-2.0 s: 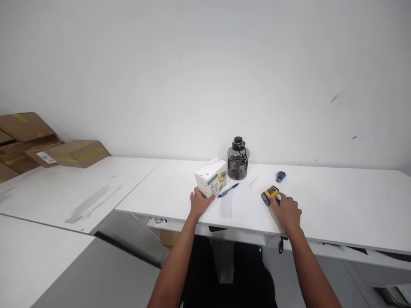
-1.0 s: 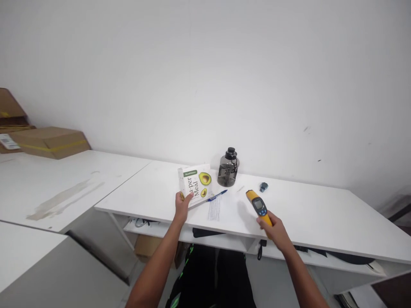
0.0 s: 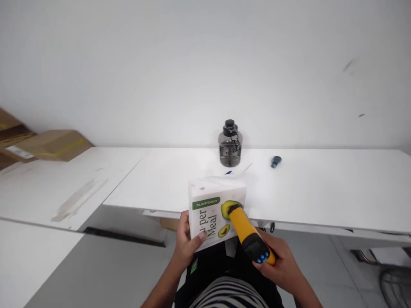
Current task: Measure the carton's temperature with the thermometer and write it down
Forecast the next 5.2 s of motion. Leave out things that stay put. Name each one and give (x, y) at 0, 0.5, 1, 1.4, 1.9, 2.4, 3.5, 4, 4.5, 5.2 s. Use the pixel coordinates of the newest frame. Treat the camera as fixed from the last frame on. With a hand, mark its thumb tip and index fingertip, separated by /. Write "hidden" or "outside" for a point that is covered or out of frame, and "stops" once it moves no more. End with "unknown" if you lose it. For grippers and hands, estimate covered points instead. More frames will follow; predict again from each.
white carton with avocado print: (216, 211) (261, 208) (223, 206) (199, 202) (201, 183) (192, 155) (202, 149) stops
yellow infrared thermometer: (251, 238) (304, 252) (246, 236) (225, 225) (256, 209) (275, 180) (272, 184) stops
blue pen: (228, 173) (228, 173) (228, 173) (228, 173) (228, 173) (228, 173) (238, 180) (236, 176) stops
left hand: (204, 230)/(196, 211) (250, 222)/(241, 201) (208, 221)/(204, 202) (186, 223)/(182, 205) (197, 197)/(188, 190) (194, 164)/(183, 164) (206, 164)/(195, 160) stops
right hand: (253, 256)/(245, 229) (303, 274)/(302, 243) (247, 256)/(245, 232) (228, 242)/(226, 236) (253, 220)/(262, 201) (273, 186)/(279, 180) (226, 175)/(227, 177) (225, 176)/(229, 183) stops

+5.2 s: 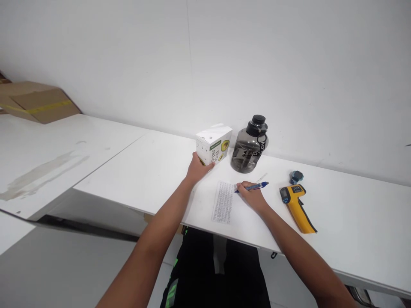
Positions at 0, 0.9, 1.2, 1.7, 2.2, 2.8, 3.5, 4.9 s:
white carton with avocado print: (214, 145) (213, 144) (214, 144) (214, 145) (211, 144) (203, 143) (198, 140) (216, 145)
yellow infrared thermometer: (297, 207) (297, 207) (297, 207) (297, 207) (297, 207) (293, 201) (270, 177) (228, 187)
blue pen: (252, 187) (253, 188) (253, 188) (253, 194) (236, 201) stops
left hand: (214, 163)/(201, 156) (214, 164)/(202, 156) (214, 163)/(202, 156) (214, 163)/(202, 155) (212, 158)/(199, 153) (207, 154)/(196, 153) (193, 149)/(190, 149) (210, 164)/(197, 150)
right hand: (238, 184)/(240, 193) (238, 183)/(239, 193) (238, 184)/(242, 193) (241, 184)/(240, 183) (244, 185)/(242, 174) (287, 199)/(305, 193) (260, 184)/(274, 172) (231, 191)/(217, 185)

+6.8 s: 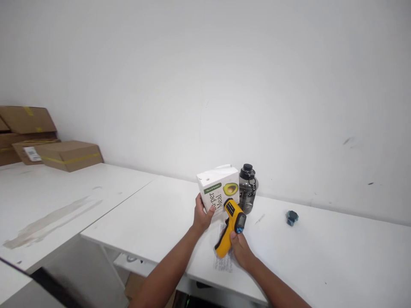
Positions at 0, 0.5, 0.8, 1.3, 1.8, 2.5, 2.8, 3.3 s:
white carton with avocado print: (218, 188) (207, 186) (202, 183) (204, 185) (209, 189) (211, 187) (211, 187) (207, 186)
yellow infrared thermometer: (231, 228) (253, 213) (251, 212) (260, 205) (272, 218) (280, 239) stops
blue pen: (239, 240) (239, 240) (239, 240) (239, 240) (239, 240) (239, 240) (226, 244) (259, 241)
left hand: (213, 206)/(203, 192) (202, 195)/(198, 193) (198, 193)/(195, 192) (202, 194)/(194, 192) (211, 199)/(198, 193) (211, 201)/(198, 192) (212, 203)/(195, 190) (203, 199)/(187, 191)
right hand: (232, 231)/(220, 223) (240, 220)/(247, 210) (240, 219)/(245, 210) (251, 212)/(271, 203) (268, 219)/(280, 210) (269, 232)/(259, 224) (245, 235)/(238, 235) (248, 224)/(247, 219)

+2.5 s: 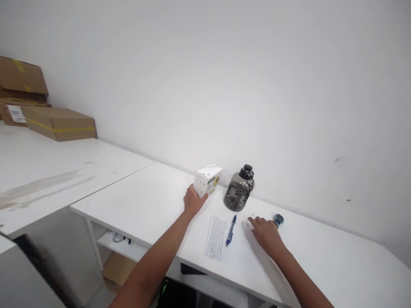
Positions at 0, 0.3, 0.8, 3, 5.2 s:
blue pen: (231, 231) (220, 234) (252, 234) (246, 222) (245, 220)
left hand: (206, 194)/(195, 184) (207, 196)/(192, 181) (199, 191)/(184, 181) (198, 188)/(190, 178) unknown
right hand: (257, 230)/(248, 222) (234, 230)/(228, 229) (240, 220)/(238, 216) (232, 225)/(232, 233) (232, 224)/(233, 234)

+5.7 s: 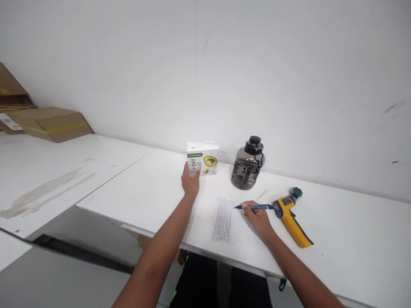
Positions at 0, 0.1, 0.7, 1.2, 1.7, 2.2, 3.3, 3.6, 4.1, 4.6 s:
yellow infrared thermometer: (291, 220) (291, 220) (291, 220) (283, 212) (229, 204) (233, 194) (235, 200) (250, 195) stops
blue pen: (255, 207) (256, 207) (229, 217) (231, 222) stops
right hand: (243, 203)/(241, 207) (244, 202)/(242, 204) (242, 207)/(236, 199) (277, 213)/(285, 211) (230, 205)/(229, 193) (226, 203)/(235, 189) (228, 201)/(230, 191) (239, 195)/(251, 183) (242, 193)/(255, 183) (242, 194)/(256, 182)

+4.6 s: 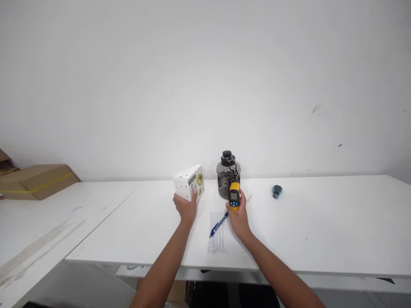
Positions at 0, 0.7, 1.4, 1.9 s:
yellow infrared thermometer: (234, 199) (250, 191) (252, 200) (254, 205)
right hand: (228, 202)/(240, 189) (248, 200)/(255, 186) (249, 207)/(251, 191) (235, 211)/(227, 208)

